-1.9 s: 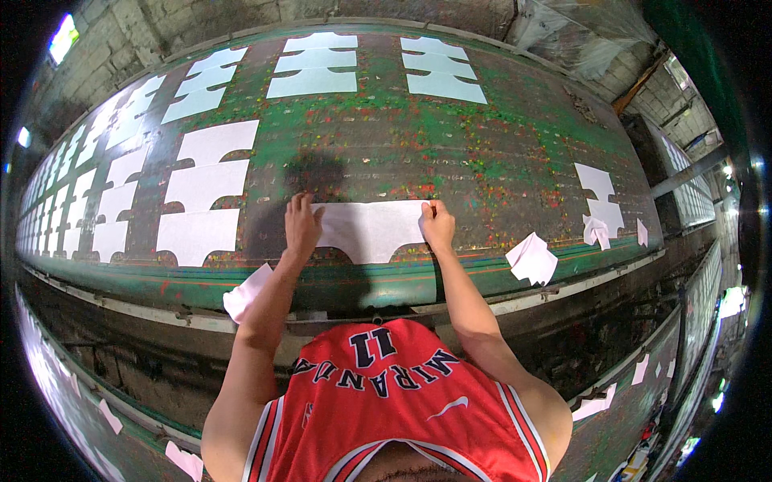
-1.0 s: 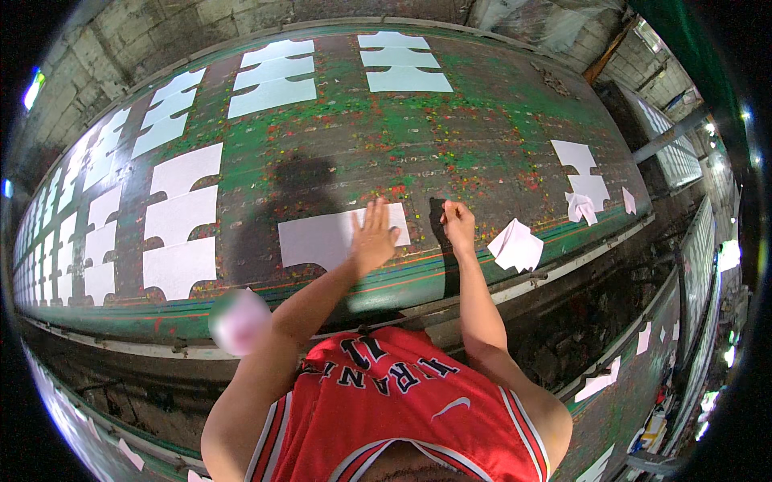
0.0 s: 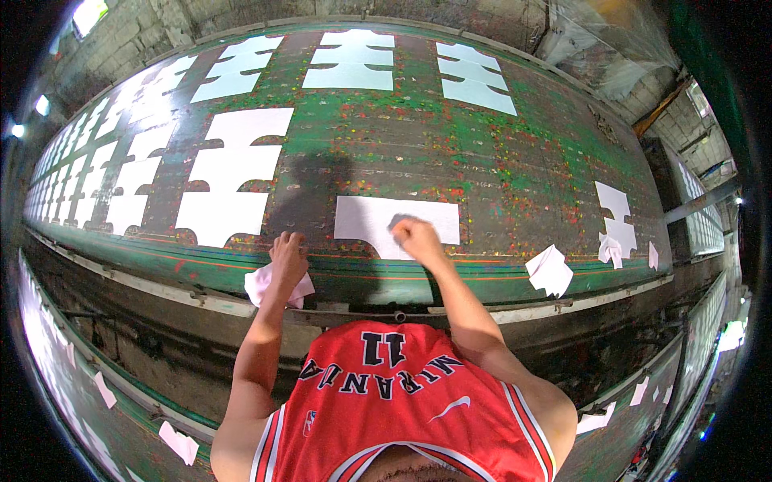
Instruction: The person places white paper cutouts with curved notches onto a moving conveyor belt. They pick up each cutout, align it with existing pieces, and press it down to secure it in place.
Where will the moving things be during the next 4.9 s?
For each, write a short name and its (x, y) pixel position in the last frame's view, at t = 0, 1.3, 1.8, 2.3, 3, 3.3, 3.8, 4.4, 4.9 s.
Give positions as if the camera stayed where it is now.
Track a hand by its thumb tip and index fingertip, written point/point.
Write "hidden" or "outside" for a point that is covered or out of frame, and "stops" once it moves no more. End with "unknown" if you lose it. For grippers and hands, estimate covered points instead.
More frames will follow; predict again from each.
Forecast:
white notched cutout: (388, 224) (422, 160) (403, 225) stops
left hand: (302, 251)/(301, 240) (352, 141)/(349, 143) (343, 198)/(342, 191) (344, 199)/(343, 190) (340, 198)/(338, 188) (369, 215)/(361, 193) (460, 235)/(450, 207) (361, 243)/(362, 227) (321, 242)/(321, 232)
right hand: (400, 231)/(399, 232) (491, 162)/(493, 157) (463, 209)/(465, 200) (457, 211)/(462, 201) (454, 210)/(459, 200) (457, 207)/(464, 196) (474, 197)/(482, 186) (491, 242)/(491, 241) (464, 215)/(467, 215)

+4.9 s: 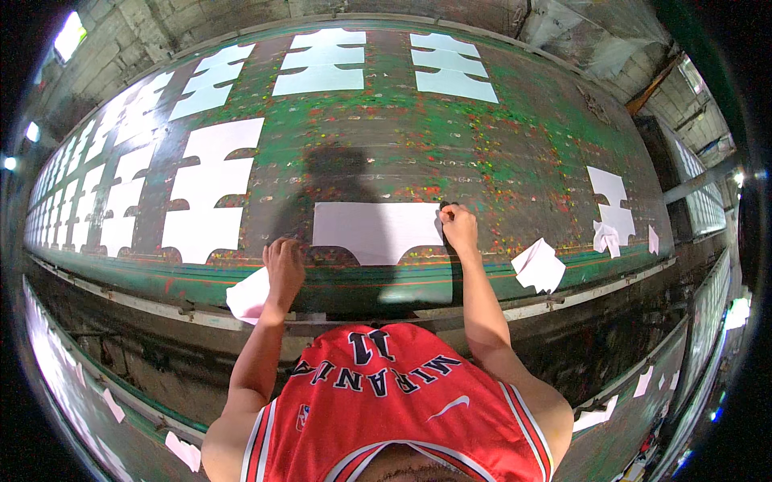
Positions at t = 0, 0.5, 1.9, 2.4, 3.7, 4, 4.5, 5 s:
white notched cutout: (249, 295) (267, 293) (326, 290) (352, 267) (379, 173) (379, 165) stops
left hand: (296, 253)/(295, 243) (266, 263)/(266, 258) (331, 272)/(329, 258) (349, 266)/(343, 244) (322, 169)/(318, 172) (323, 163)/(319, 163) (326, 165)/(317, 155) (406, 182)/(391, 157)
right hand: (443, 213)/(446, 213) (437, 217)/(443, 211) (344, 273)/(346, 264) (384, 238)/(380, 232) (437, 164)/(441, 166) (436, 159)/(439, 160) (433, 158)/(437, 159) (435, 152)/(437, 154)

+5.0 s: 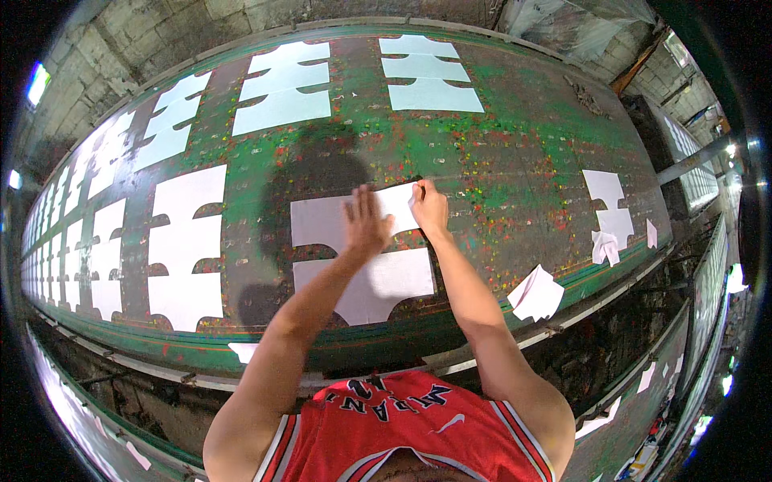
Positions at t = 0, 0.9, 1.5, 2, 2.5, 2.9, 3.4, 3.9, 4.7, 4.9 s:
white notched cutout: (244, 352) (244, 352) (269, 381) (327, 362) (353, 340) (363, 327) (375, 317) (359, 346) (364, 338) (336, 356)
left hand: (389, 220)/(370, 193) (263, 313)/(254, 294) (253, 349)/(253, 343) (315, 317)/(310, 313) (330, 275)/(320, 272) (344, 271)/(340, 275) (345, 271)/(349, 265) (356, 286)/(371, 285) (339, 302)/(338, 290) (329, 285)/(333, 281)
right hand: (417, 185)/(420, 185) (423, 259)/(425, 257) (344, 320)/(345, 315) (347, 306)/(344, 299) (376, 261)/(382, 255) (396, 247)/(397, 248) (417, 249)/(416, 248) (379, 264)/(373, 236) (411, 259)/(419, 256) (396, 281)/(394, 248)

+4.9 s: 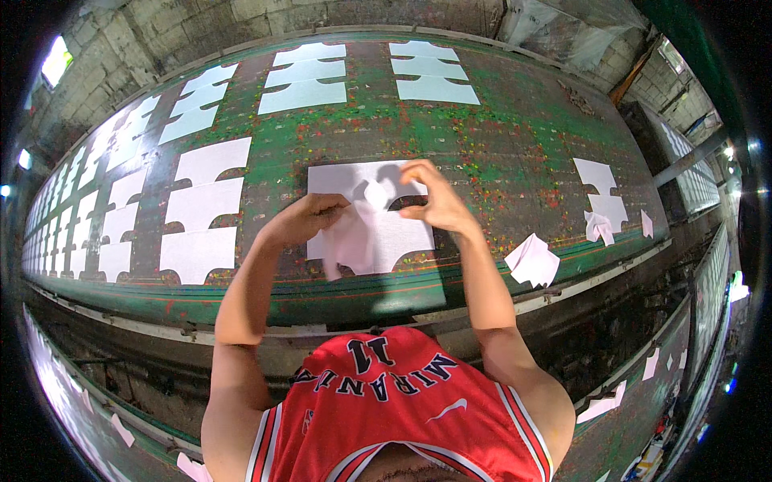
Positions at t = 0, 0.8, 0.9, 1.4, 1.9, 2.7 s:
white notched cutout: (349, 242) (327, 230) (345, 234) (368, 174) (363, 151) (366, 152)
left hand: (343, 215)/(346, 215) (327, 203)/(330, 195) (318, 223)/(324, 205) (314, 161)/(315, 153) (312, 136)/(306, 129) (361, 151)/(345, 135)
right hand: (401, 216)/(400, 184) (356, 226)/(354, 219) (384, 219)/(384, 216) (417, 155)/(418, 154) (410, 131)/(414, 131) (406, 130)/(411, 133)

